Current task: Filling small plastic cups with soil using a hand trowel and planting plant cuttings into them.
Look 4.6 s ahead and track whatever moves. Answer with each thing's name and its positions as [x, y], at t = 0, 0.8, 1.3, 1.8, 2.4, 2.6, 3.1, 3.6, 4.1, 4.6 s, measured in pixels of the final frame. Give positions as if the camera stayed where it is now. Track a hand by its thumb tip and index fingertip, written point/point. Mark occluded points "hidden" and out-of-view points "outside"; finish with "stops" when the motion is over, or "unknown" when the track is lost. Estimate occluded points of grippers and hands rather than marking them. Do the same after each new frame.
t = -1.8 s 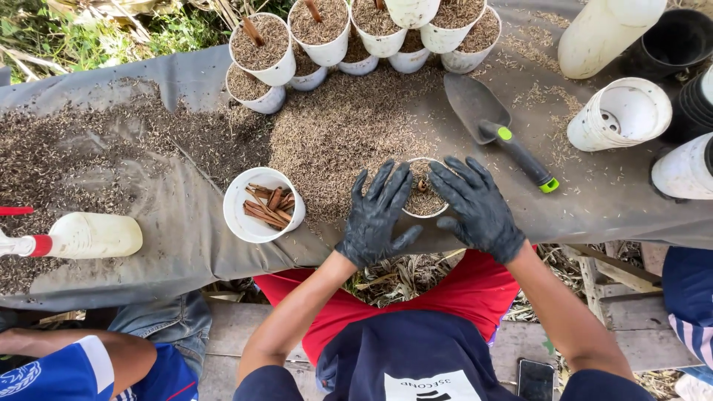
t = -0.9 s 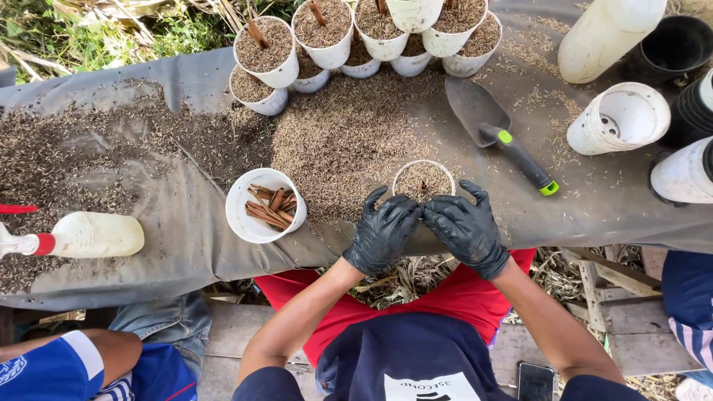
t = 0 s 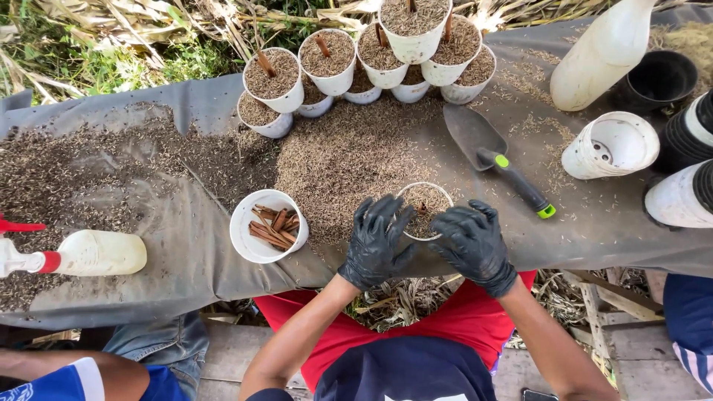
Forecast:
left hand: [421, 241]/[416, 207] [421, 244]/[422, 195] [411, 241]/[406, 197] [390, 249]/[389, 243] [405, 239]/[402, 210] [407, 238]/[404, 212] [421, 245]/[412, 201] [424, 242]/[413, 197] [431, 238]/[425, 194] [425, 247]/[420, 210]
right hand: [430, 245]/[431, 222] [424, 242]/[424, 196] [448, 230]/[461, 191] [472, 232]/[471, 237] [432, 244]/[434, 230] [436, 243]/[435, 230] [437, 232]/[420, 191] [434, 235]/[417, 193] [428, 243]/[427, 196] [424, 246]/[423, 218]

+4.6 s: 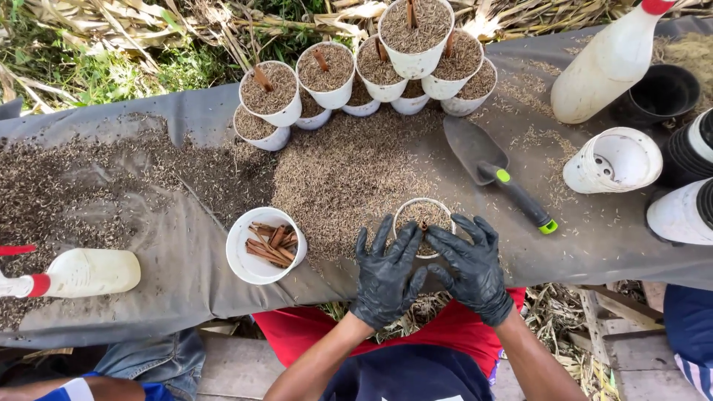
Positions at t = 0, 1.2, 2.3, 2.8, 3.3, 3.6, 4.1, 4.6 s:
white plastic cup with soil and a cutting: [424, 227] [424, 247] [409, 207] stops
gray hand trowel with green accents: [495, 172] [482, 184] [491, 181] [490, 197] [492, 196] [493, 198] [486, 190] [483, 192]
left hand: [428, 267]/[423, 229] [441, 283]/[414, 220] [428, 227]/[377, 184] [421, 229]/[386, 182] stops
right hand: [427, 265]/[426, 236] [527, 196]/[513, 182] [531, 197]/[521, 171] [542, 206]/[522, 185] [547, 203]/[523, 184] [555, 205]/[524, 186] [547, 201]/[516, 179] [546, 201]/[515, 181]

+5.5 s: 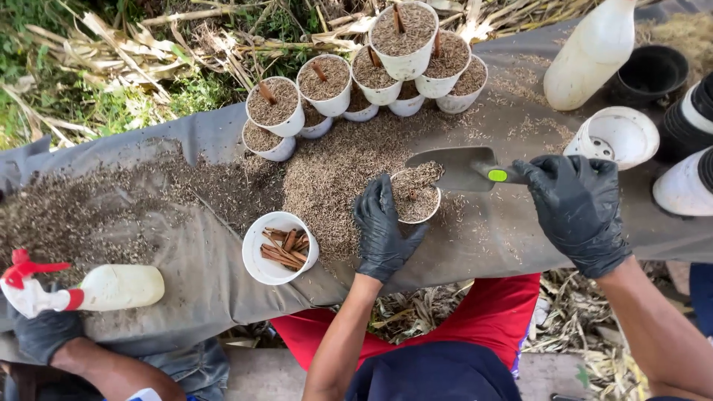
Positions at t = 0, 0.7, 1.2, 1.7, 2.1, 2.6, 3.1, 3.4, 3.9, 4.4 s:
white plastic cup with soil and a cutting: [412, 196] [415, 198] [414, 200] [415, 201] [422, 217] [420, 208] stops
gray hand trowel with green accents: [485, 173] [482, 174] [482, 177] [491, 156] [430, 161] [500, 175] [504, 187] stops
left hand: [426, 220]/[386, 177] [424, 225]/[395, 180] [422, 225]/[399, 181] [424, 227]/[393, 179] [426, 250]/[396, 196] [438, 228]/[396, 186] [433, 229]/[402, 177] [441, 227]/[402, 176] [437, 227]/[403, 177] [442, 223]/[403, 177]
right hand: [540, 174]/[518, 161] [538, 181]/[512, 162] [533, 186]/[508, 167] [529, 157]/[514, 143] [464, 160]/[456, 156] [544, 182]/[531, 163] [558, 192]/[538, 178] [554, 189]/[532, 178] [560, 199]/[532, 187] [562, 198]/[529, 182]

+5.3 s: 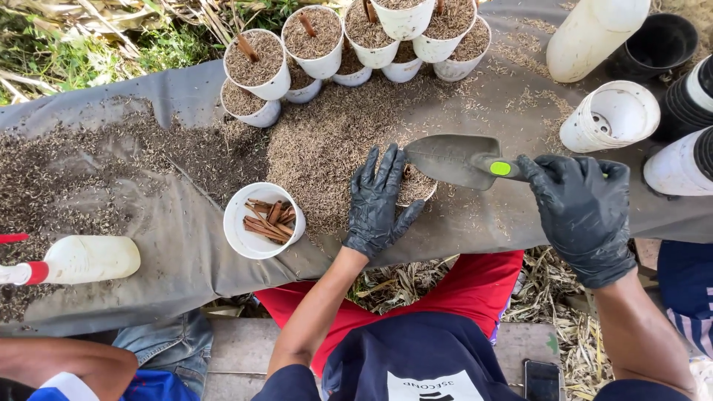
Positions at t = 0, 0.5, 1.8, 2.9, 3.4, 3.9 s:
gray hand trowel with green accents: [487, 165] [493, 177] [492, 149] stops
left hand: [424, 199]/[402, 152] [424, 199]/[399, 152] [429, 215]/[427, 173] [412, 219]/[402, 156] [412, 217]/[398, 155] [407, 203]/[382, 162]
right hand: [547, 170]/[522, 151] [551, 189]/[531, 167] [499, 173]/[510, 149] [398, 207]/[411, 154] [402, 203]/[416, 154] [405, 210]/[429, 151]

